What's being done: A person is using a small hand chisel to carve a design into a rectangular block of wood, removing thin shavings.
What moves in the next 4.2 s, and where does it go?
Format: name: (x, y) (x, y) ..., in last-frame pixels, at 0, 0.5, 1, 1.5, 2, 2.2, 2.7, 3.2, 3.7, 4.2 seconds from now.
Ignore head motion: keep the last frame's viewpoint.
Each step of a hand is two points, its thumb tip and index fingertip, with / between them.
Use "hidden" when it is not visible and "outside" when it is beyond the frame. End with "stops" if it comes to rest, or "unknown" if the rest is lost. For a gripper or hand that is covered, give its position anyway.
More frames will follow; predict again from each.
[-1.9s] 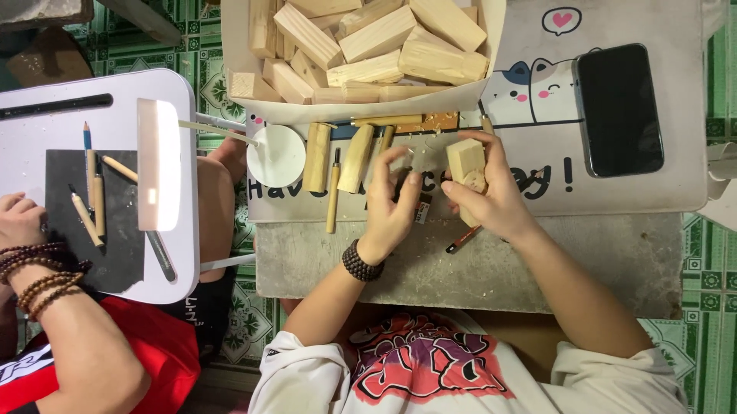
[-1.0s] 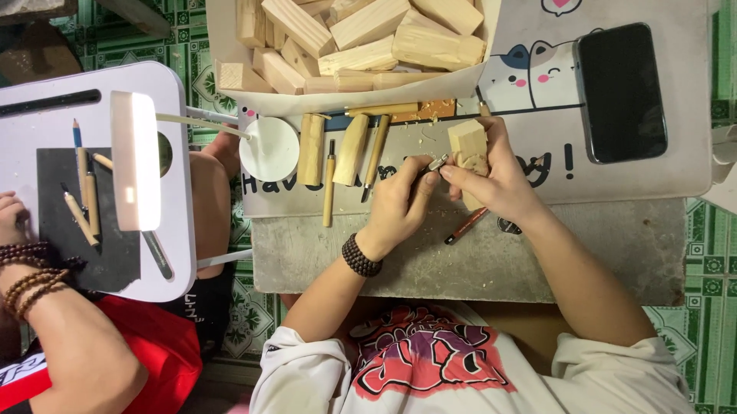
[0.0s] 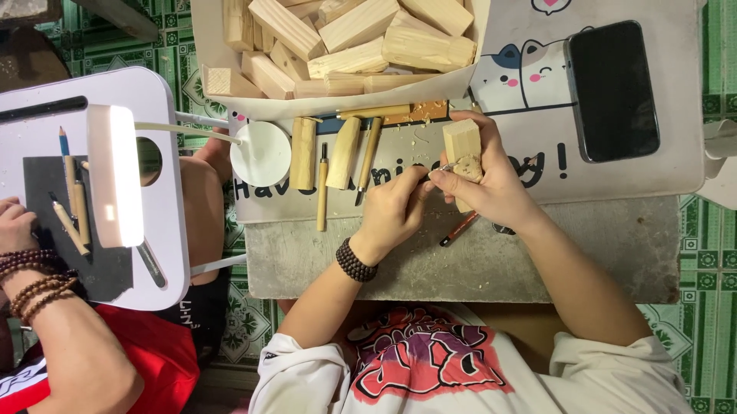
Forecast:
right hand: (437, 174)/(451, 119) (436, 170)/(453, 120) (436, 169)/(464, 111) (435, 173)/(466, 109) (435, 168)/(463, 117) (436, 168)/(460, 125) (434, 170)/(452, 127) (435, 169)/(454, 123) (433, 166)/(450, 129) (431, 169)/(461, 120)

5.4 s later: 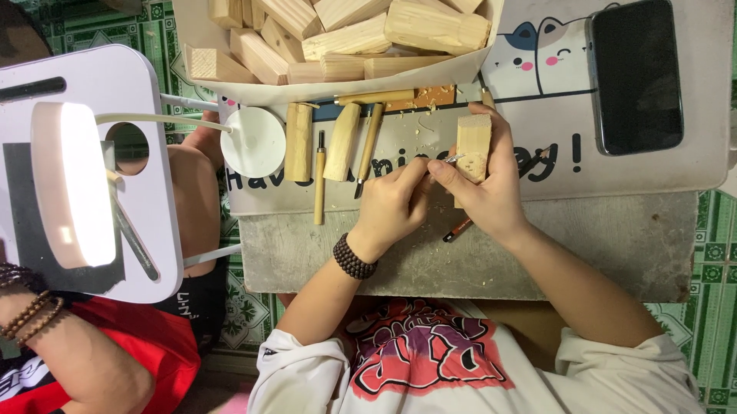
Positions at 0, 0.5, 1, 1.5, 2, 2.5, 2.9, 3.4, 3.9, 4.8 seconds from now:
right hand: (440, 160)/(475, 108) (435, 159)/(468, 108) (440, 156)/(461, 118) (433, 150)/(451, 122) (435, 151)/(452, 125) (434, 147)/(444, 144) (433, 143)/(451, 124) (431, 146)/(454, 116) (432, 150)/(448, 140) (435, 156)/(447, 126)

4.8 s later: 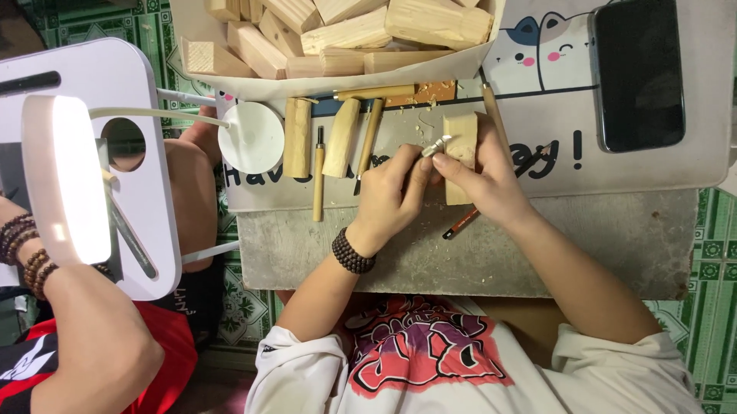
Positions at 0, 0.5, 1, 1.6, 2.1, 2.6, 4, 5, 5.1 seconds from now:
left hand: (430, 160)/(430, 163) (432, 167)/(428, 167) (433, 170)/(429, 171) (433, 167)/(425, 175) (434, 168)/(426, 176) (432, 166)/(425, 175) (434, 167)/(433, 182) (433, 170)/(427, 179) (433, 170)/(427, 180)
right hand: (437, 153)/(449, 122) (449, 155)/(466, 120) (443, 159)/(460, 118) (442, 153)/(457, 127) (439, 150)/(456, 137) (437, 144)/(453, 139) (439, 158)/(457, 127) (439, 153)/(453, 138) (440, 150)/(452, 137)

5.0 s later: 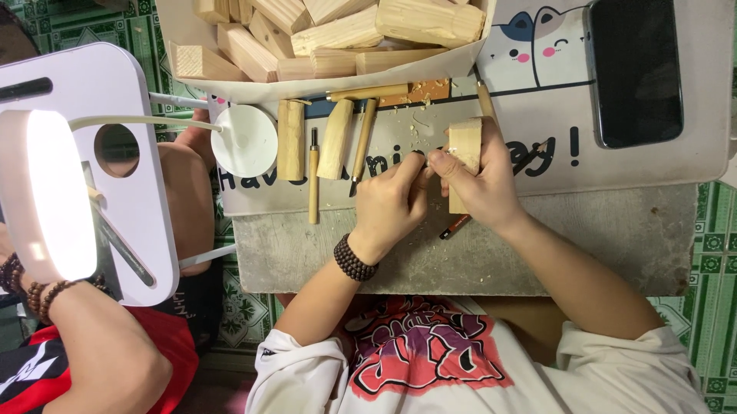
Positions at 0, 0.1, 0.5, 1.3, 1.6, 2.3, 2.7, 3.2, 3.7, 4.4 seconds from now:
right hand: (433, 153)/(447, 138) (434, 150)/(446, 136) (431, 151)/(446, 141) (436, 149)/(451, 127) (430, 162)/(446, 116) (433, 164)/(449, 100) (437, 162)/(444, 129) (434, 157)/(450, 138) (430, 157)/(447, 145) (426, 166)/(450, 139)

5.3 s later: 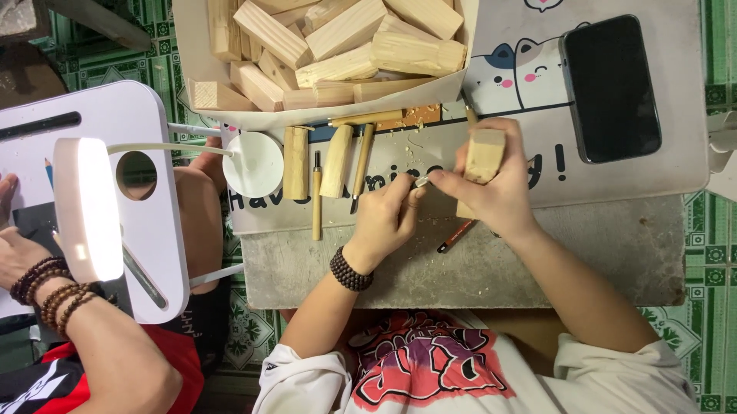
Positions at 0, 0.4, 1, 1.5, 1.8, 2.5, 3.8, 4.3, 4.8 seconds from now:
partly carved rectangular wood block: (481, 166) (458, 178) (442, 188) (455, 181) stops
right hand: (432, 176)/(473, 132) (421, 191)/(444, 146) (408, 191)/(423, 184) (423, 182)/(439, 157) (422, 179)/(438, 154) (424, 187)/(443, 142) (423, 182)/(440, 146) (422, 178)/(435, 161) (426, 175)/(443, 149)

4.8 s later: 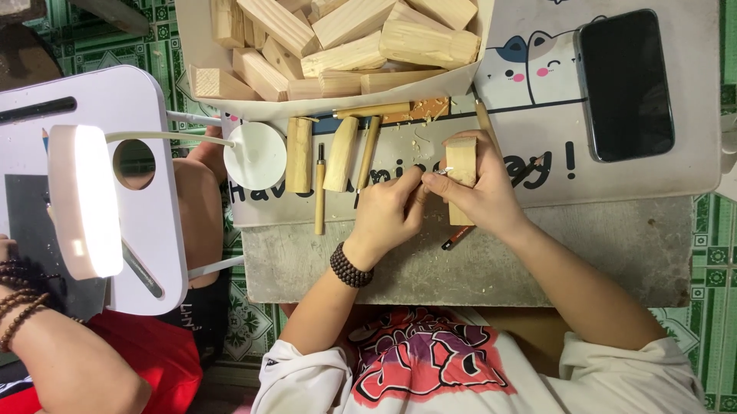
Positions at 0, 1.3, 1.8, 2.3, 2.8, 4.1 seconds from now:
right hand: (433, 171)/(452, 145) (426, 169)/(440, 162) (429, 172)/(445, 155) (427, 169)/(444, 162) (424, 168)/(441, 167) (425, 174)/(438, 169)

